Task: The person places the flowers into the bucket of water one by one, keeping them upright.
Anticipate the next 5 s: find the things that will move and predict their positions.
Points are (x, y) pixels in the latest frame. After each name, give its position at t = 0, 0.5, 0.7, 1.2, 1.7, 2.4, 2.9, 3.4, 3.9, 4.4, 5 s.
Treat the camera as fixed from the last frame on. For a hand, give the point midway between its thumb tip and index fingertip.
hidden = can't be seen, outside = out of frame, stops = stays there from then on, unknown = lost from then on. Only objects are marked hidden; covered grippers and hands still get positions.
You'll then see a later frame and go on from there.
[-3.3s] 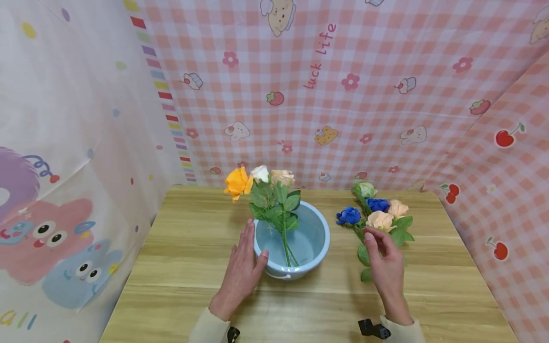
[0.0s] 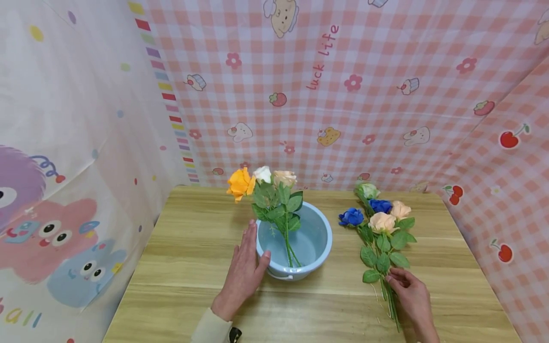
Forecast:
peach rose: (382, 223) (384, 225) (385, 226) (385, 222) (394, 213) (402, 199) (402, 190) (396, 180) (390, 170) (375, 156) (364, 134)
right hand: (382, 268) (382, 270) (383, 270) (386, 271) (388, 267) (389, 257) (387, 249) (381, 242) (374, 234) (362, 223) (349, 206)

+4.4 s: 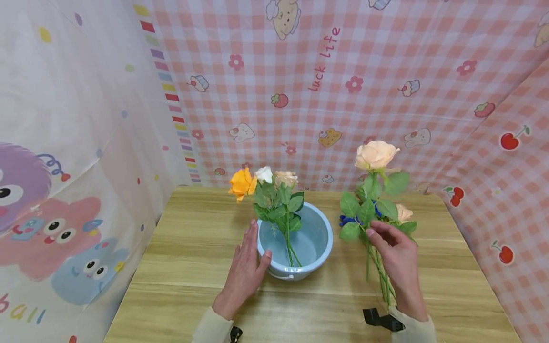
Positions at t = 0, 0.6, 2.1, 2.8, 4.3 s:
peach rose: (376, 156) (365, 135) (310, 159) (282, 167) (284, 185)
right hand: (363, 224) (350, 207) (305, 218) (293, 224) (291, 221)

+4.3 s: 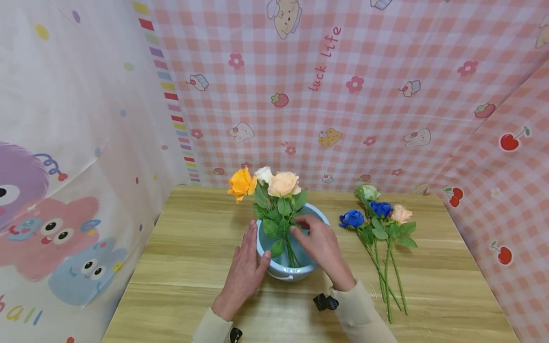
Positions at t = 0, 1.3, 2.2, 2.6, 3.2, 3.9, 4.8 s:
peach rose: (401, 214) (401, 214) (401, 214) (401, 214) (401, 214) (402, 212) (411, 195)
right hand: (290, 222) (361, 230) (382, 241) (382, 246) (381, 251) (382, 252) (389, 241)

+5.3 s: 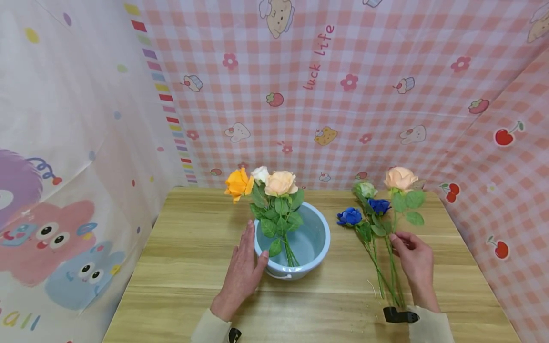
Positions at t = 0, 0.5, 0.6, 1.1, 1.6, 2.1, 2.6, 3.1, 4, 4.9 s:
peach rose: (401, 179) (396, 168) (396, 165) (387, 155) (374, 145) (359, 131) (329, 125) (290, 128) (259, 160) (251, 183)
right hand: (386, 231) (379, 224) (378, 223) (371, 217) (359, 210) (349, 202) (328, 199) (304, 200) (284, 213) (276, 229)

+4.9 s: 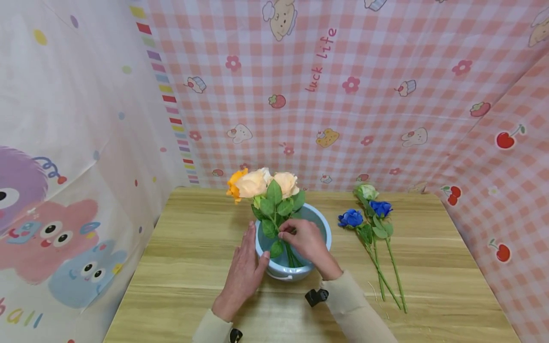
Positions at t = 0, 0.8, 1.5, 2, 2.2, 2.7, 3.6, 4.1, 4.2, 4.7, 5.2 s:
peach rose: (252, 184) (247, 185) (242, 191) stops
right hand: (277, 230) (274, 230) (278, 227) (301, 225) (313, 226) (342, 229) (361, 240) (366, 245) (366, 248) (367, 255) (370, 254)

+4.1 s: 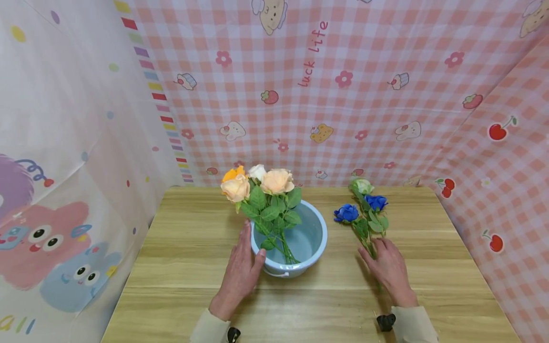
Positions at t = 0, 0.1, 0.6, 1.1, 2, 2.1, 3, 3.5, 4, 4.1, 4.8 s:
blue rose: (347, 213) (347, 213) (347, 214) (347, 212) (354, 192) (355, 190) (356, 175) (354, 165) (343, 157) (340, 153) (322, 140)
right hand: (362, 240) (362, 243) (363, 250) (366, 249) (371, 235) (371, 235) (365, 224) (358, 217) (347, 212) (344, 210) (324, 202)

